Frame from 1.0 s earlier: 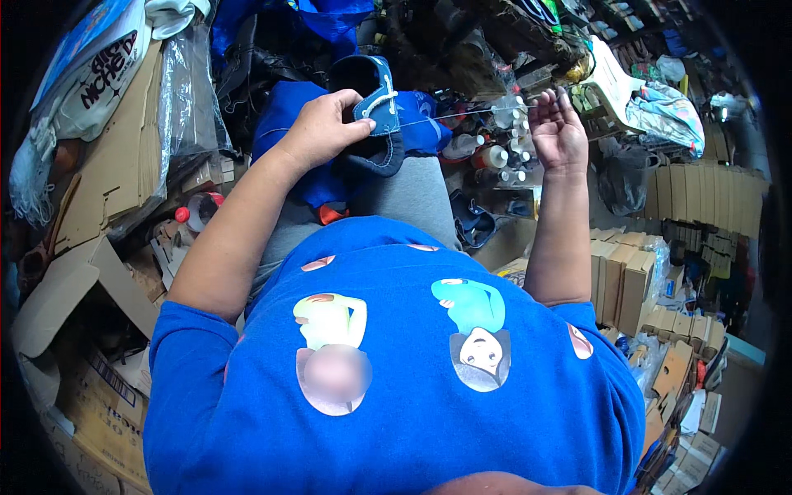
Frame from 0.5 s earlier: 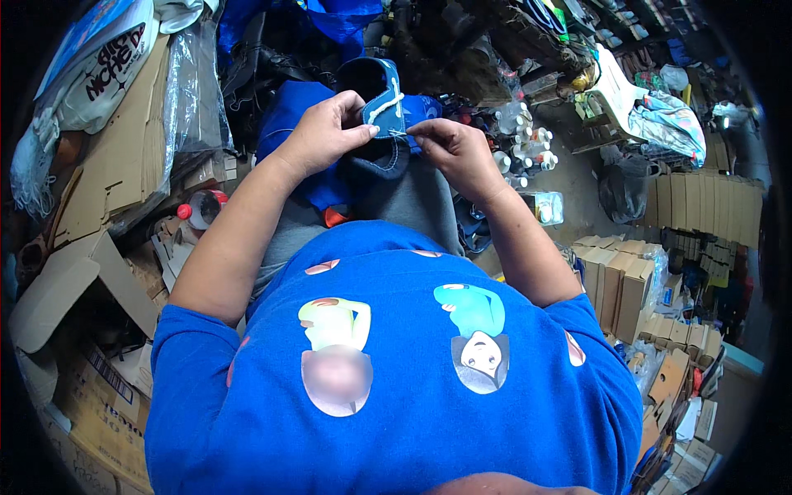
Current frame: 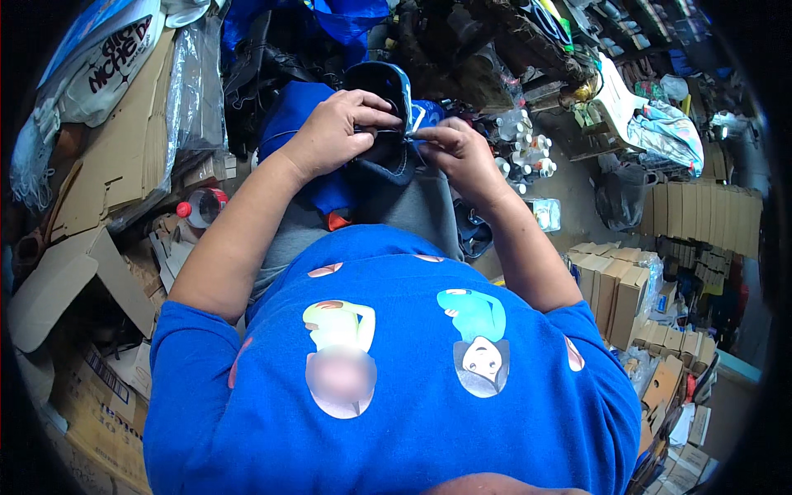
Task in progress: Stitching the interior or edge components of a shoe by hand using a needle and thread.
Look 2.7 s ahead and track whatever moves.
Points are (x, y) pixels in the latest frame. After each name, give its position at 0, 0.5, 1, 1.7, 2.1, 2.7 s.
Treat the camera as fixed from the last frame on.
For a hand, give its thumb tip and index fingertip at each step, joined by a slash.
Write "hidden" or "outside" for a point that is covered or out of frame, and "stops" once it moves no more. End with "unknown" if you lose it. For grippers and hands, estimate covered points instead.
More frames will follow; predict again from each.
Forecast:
sewing needle with pale thread: (408, 135) (393, 129) (170, 107) (342, 127) (387, 86) (471, 25)
thin strip of fabric trim: hidden hidden hidden hidden (374, 81) (475, 33)
left hand: (366, 136)/(395, 123) (378, 131)/(382, 126) (134, 120)/(137, 111) (331, 133)/(319, 124) outside (417, 59)/(425, 63)
right hand: (424, 148)/(418, 141) (398, 143)/(401, 97) (395, 142)/(395, 100) (521, 78)/(505, 71) (423, 88)/(398, 75) (505, 44)/(501, 32)

